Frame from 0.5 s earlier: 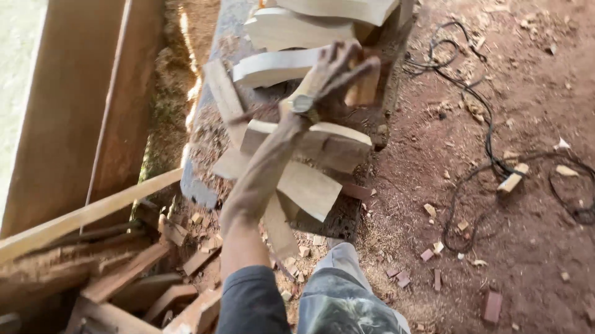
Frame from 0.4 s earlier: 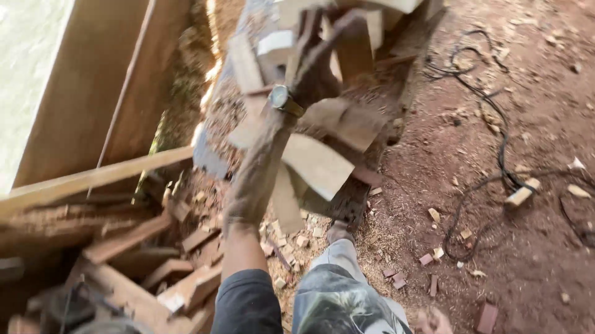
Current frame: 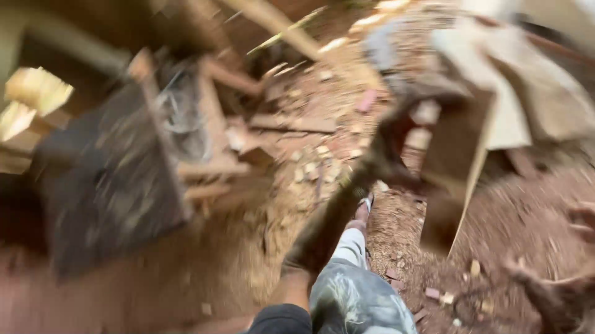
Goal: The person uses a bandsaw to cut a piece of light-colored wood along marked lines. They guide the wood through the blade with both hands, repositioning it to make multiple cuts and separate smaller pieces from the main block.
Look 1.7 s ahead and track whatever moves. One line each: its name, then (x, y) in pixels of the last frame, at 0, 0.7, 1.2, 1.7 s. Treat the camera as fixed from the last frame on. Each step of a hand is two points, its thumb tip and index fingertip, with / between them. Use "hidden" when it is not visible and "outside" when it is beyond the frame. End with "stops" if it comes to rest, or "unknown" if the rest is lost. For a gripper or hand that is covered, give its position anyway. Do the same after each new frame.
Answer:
curved light-colored wood block: (457, 162) (257, 230) (273, 215) (298, 245)
left hand: (467, 174)/(468, 96) (202, 249)/(186, 210) (239, 223)/(227, 198) (255, 235)/(257, 214)
right hand: (456, 280)/(471, 268) (285, 291)/(306, 237) (321, 274)/(330, 214) (312, 305)/(349, 256)

